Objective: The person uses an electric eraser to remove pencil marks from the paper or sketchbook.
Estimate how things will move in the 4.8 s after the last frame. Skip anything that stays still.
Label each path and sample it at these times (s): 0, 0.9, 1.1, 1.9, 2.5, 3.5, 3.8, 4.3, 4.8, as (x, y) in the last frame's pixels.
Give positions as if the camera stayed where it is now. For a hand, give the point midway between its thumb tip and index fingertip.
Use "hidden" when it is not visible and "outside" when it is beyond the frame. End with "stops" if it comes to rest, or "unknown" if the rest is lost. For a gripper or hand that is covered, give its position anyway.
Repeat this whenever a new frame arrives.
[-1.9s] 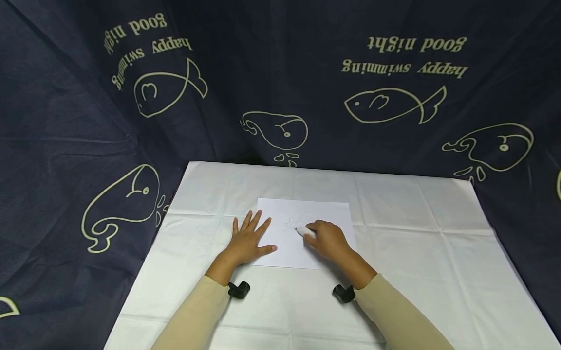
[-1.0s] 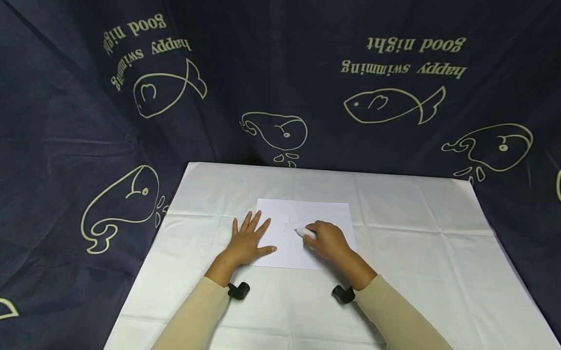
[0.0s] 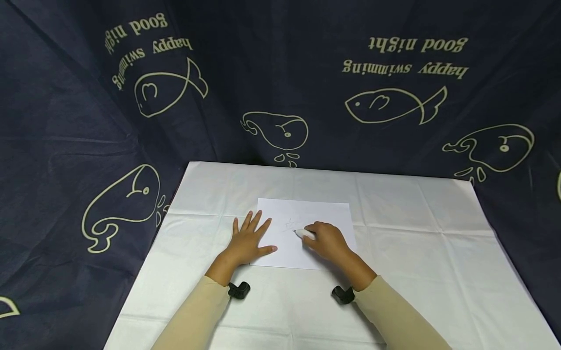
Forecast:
white electric eraser: (304, 233) (304, 232) (304, 233) (313, 229) stops
right hand: (309, 236) (309, 235) (310, 235) (318, 232) (320, 229) stops

